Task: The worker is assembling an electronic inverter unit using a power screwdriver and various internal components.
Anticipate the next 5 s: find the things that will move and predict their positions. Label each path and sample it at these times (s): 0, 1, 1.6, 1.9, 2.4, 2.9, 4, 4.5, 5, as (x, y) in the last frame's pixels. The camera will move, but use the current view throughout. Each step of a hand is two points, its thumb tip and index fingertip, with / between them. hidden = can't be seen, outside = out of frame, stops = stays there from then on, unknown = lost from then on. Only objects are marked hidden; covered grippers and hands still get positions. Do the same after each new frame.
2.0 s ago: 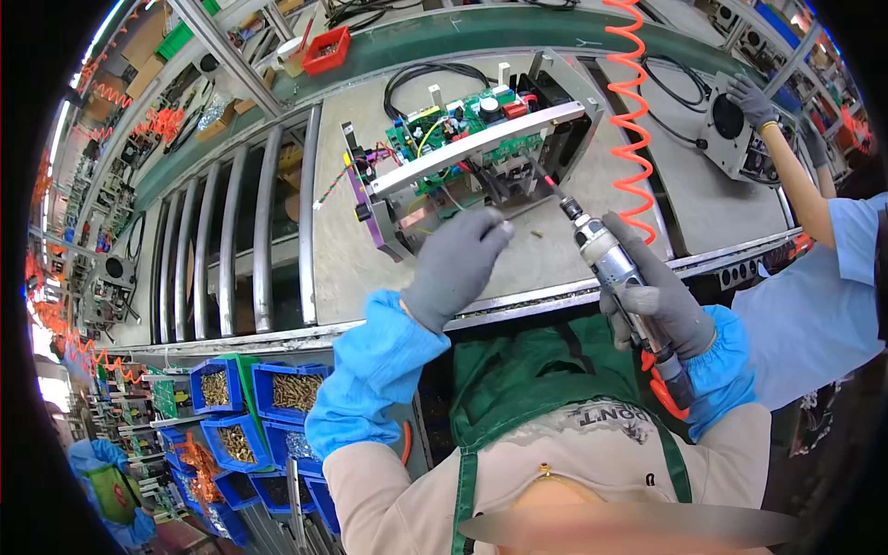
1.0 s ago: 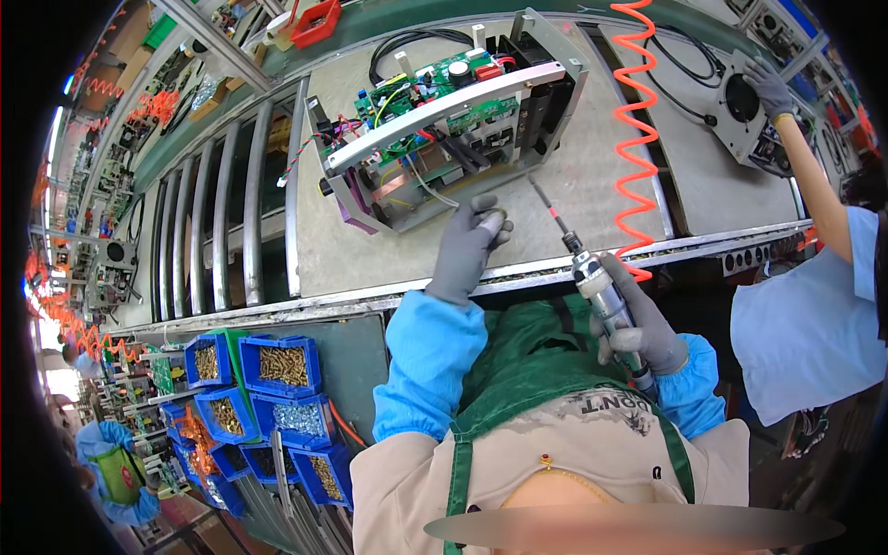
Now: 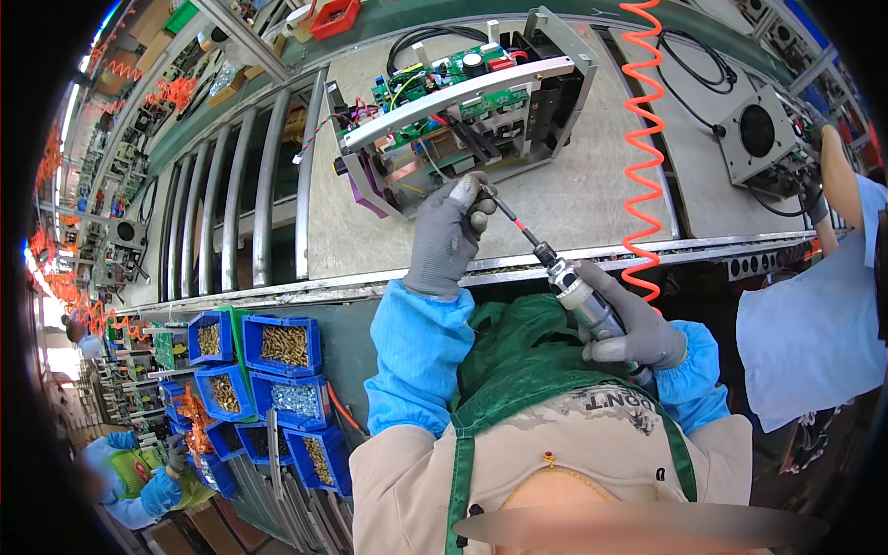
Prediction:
silver pneumatic screwdriver: (580, 298) (574, 247) (566, 249) (556, 245) (552, 239) (554, 235) (548, 245) (538, 250) (533, 249)
small brass screw: (481, 187) (456, 109) hidden hidden hidden hidden hidden hidden hidden
left hand: (465, 177)/(481, 175) (454, 115)/(436, 86) (447, 117)/(436, 83) (472, 182)/(469, 147) (459, 186)/(462, 170) (433, 89)/(444, 76) (432, 109)/(448, 83) (442, 111)/(455, 82) (432, 121)/(455, 53)
right hand: (594, 357)/(574, 272) (593, 295)/(567, 200) (572, 250)/(550, 183) (576, 259)/(551, 181) (568, 273)/(550, 187) (571, 281)/(548, 191) (560, 291)/(546, 197) (545, 300)/(539, 198) (537, 296)/(535, 198)

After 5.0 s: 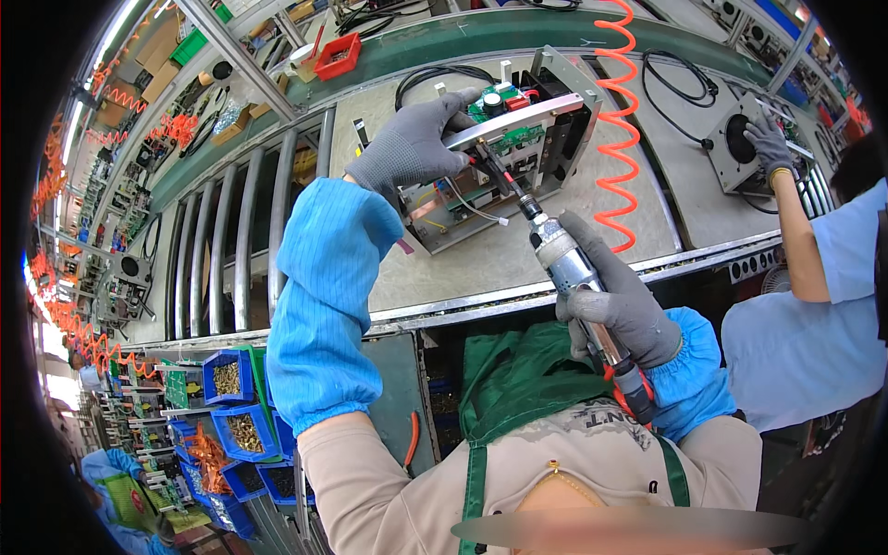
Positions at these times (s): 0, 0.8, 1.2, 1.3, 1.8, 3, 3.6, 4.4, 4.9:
silver pneumatic screwdriver: (569, 271) (638, 226) (616, 223) (616, 223) (616, 223) (616, 223) (616, 223) (623, 221) (638, 225)
open inverter unit with green circuit board: (479, 148) (479, 148) (463, 133) (472, 128) (489, 110) (479, 158) (478, 169) (511, 163) (511, 163)
left hand: (459, 159)/(475, 94) (336, 145)/(352, 138) (372, 173)/(370, 171) (442, 204)/(416, 187) (425, 82)/(425, 63) (347, 144)/(384, 132) (356, 218)/(371, 203) (465, 258)/(444, 251) (466, 282)/(440, 266)
right hand: (577, 311)/(560, 226) (633, 227)/(616, 208) (543, 98)/(553, 87) (511, 75)/(509, 62) (541, 232)/(543, 200) (602, 148)/(587, 129) (608, 184)/(603, 159) (624, 231)/(605, 203) (644, 236)/(623, 211)

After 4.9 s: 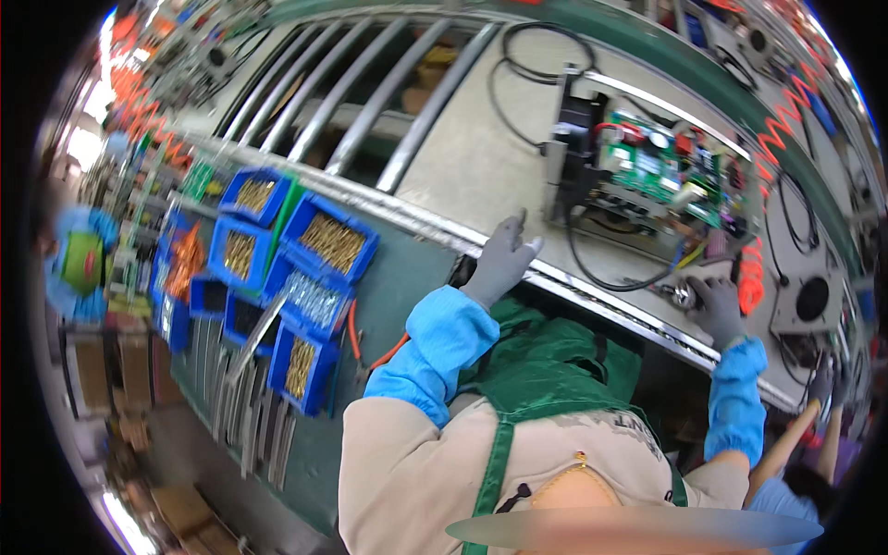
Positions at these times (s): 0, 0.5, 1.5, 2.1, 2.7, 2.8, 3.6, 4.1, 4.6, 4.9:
silver pneumatic screwdriver: (698, 300) (654, 360) (597, 335) (599, 325) (676, 339) (701, 354) (726, 377) (735, 389) (725, 390) (723, 393)
long silver metal bar: (258, 336) (258, 336) (258, 336) (262, 330) (267, 222) (392, 163) (409, 130) (679, 188) (679, 180) (693, 188)
small brass screw: hidden hidden (527, 224) (527, 206) (656, 181) (708, 187) hidden hidden hidden (772, 249)
left hand: (539, 243)/(521, 214) (330, 249)/(329, 245) (517, 220)/(521, 203) (305, 281)/(301, 267) (265, 231)/(269, 212) (386, 179)/(407, 159) (410, 150)/(390, 95) (664, 184)/(687, 174) (667, 184)/(686, 171) (671, 187)/(688, 175)
right hand: (694, 312)/(693, 279) (652, 376)/(649, 354) (597, 385)/(597, 303) (609, 373)/(608, 286) (661, 391)/(687, 301) (685, 400)/(713, 317) (719, 426)/(738, 343) (727, 442)/(751, 359) (717, 436)/(742, 355) (713, 435)/(739, 359)

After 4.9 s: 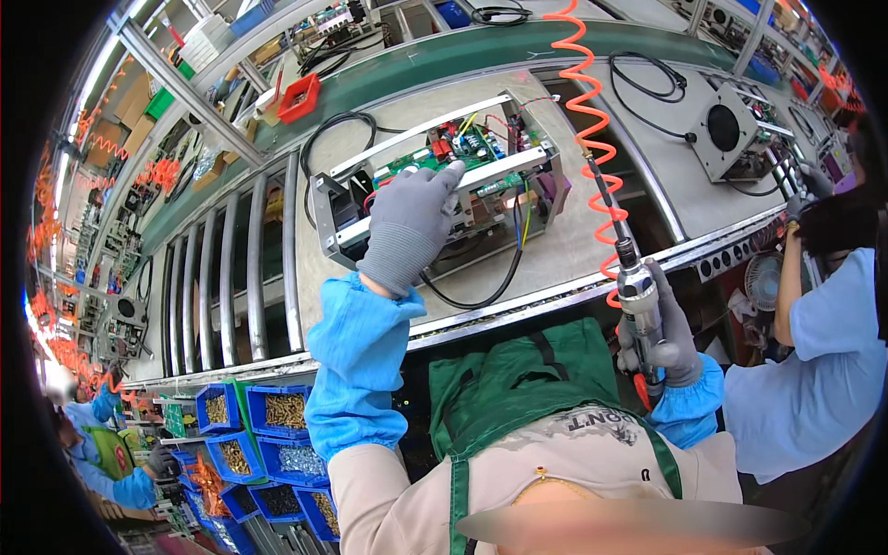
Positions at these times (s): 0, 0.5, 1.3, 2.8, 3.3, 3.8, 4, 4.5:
silver pneumatic screwdriver: (641, 308) (602, 328) (568, 324) (569, 330) (565, 329) (560, 320) (565, 322) (615, 321)
small brass screw: (583, 147) (513, 193) (478, 193) (475, 203) (472, 199) hidden hidden hidden
left hand: (450, 195)/(459, 169) (443, 196)/(456, 159) (455, 187)/(467, 162) (449, 183)/(458, 156) (455, 186)/(467, 160) (459, 186)/(472, 159) (461, 186)/(475, 159) (485, 215)/(499, 193)
right hand: (660, 353)/(649, 257) (606, 377)/(599, 283) (573, 373)/(569, 282) (582, 380)/(565, 291) (575, 379)/(563, 287) (563, 368)/(564, 279) (572, 370)/(569, 277) (619, 362)/(622, 278)

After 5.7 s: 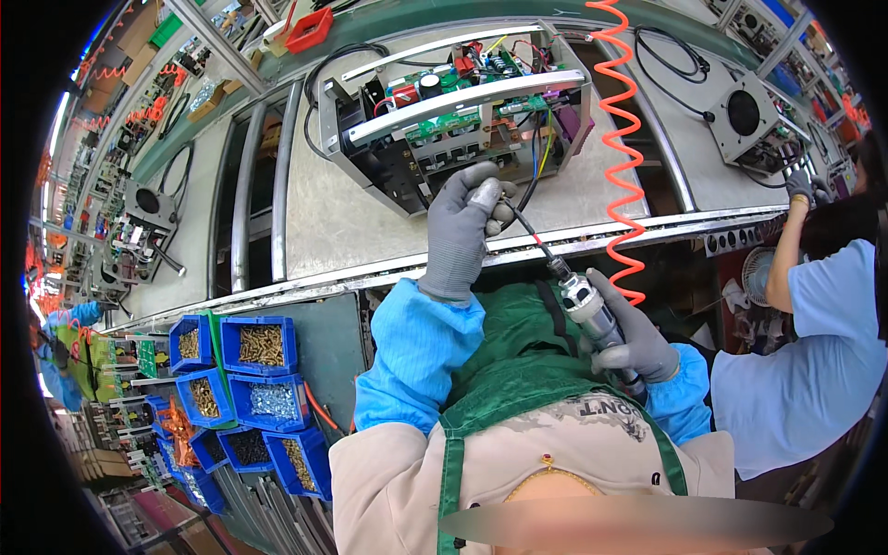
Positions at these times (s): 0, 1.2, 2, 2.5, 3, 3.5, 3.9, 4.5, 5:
silver pneumatic screwdriver: (591, 314) (616, 255) (628, 250) (642, 241) (651, 241) (638, 247) stops
long silver metal bar: (465, 100) (516, 90) (535, 89) (533, 90) (531, 90) (530, 91) (528, 93) (536, 93) (536, 93)
left hand: (487, 181)/(494, 172) (526, 100)/(541, 75) (556, 102)/(578, 80) (546, 96)/(573, 85) (554, 98)/(568, 98) (548, 95)/(560, 80) (469, 123)/(471, 80) (405, 222)/(378, 182) (275, 389)/(274, 391)
right hand: (598, 365)/(586, 275) (625, 301)/(617, 213) (635, 295)/(627, 213) (648, 289)/(639, 202) (661, 286)/(644, 202) (649, 279)/(639, 202) (675, 257)/(642, 196) (663, 255)/(639, 203) (661, 257)/(646, 199)

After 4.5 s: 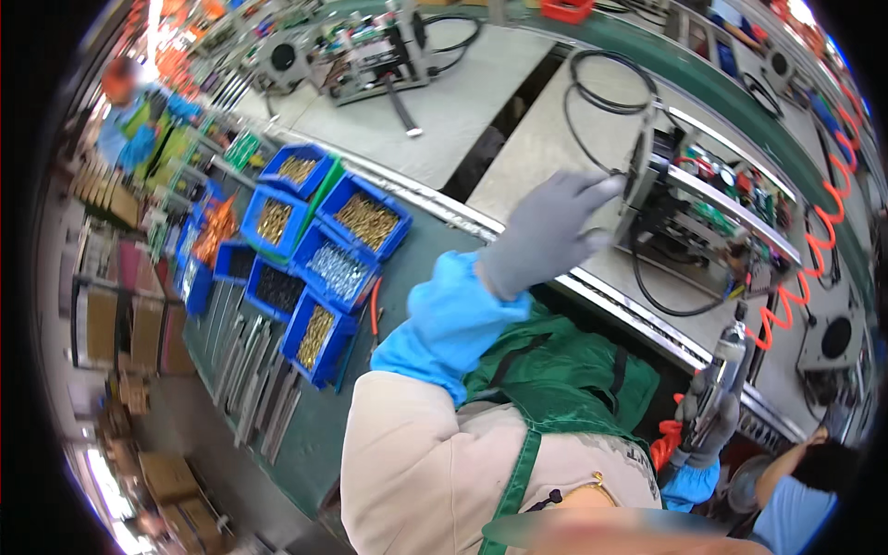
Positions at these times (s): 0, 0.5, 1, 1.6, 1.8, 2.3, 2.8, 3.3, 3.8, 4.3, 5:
left hand: (589, 227)/(596, 183) (343, 261)/(339, 262) (533, 182)/(540, 173) (737, 197)/(737, 192) (741, 207)/(737, 206) (741, 209)/(740, 210) (729, 229)/(737, 209) (725, 226)/(740, 203) (662, 187)/(663, 163) (661, 181)/(661, 162) (638, 193)/(674, 175)
right hand: (731, 396)/(738, 348) (728, 396)/(743, 348) (722, 400)/(738, 344) (719, 402)/(727, 341) (716, 402)/(725, 342) (717, 399)/(724, 342) (720, 402)/(727, 345) (710, 404)/(731, 343) (722, 397)/(732, 341) (720, 390)/(737, 340) (709, 391)/(727, 348)

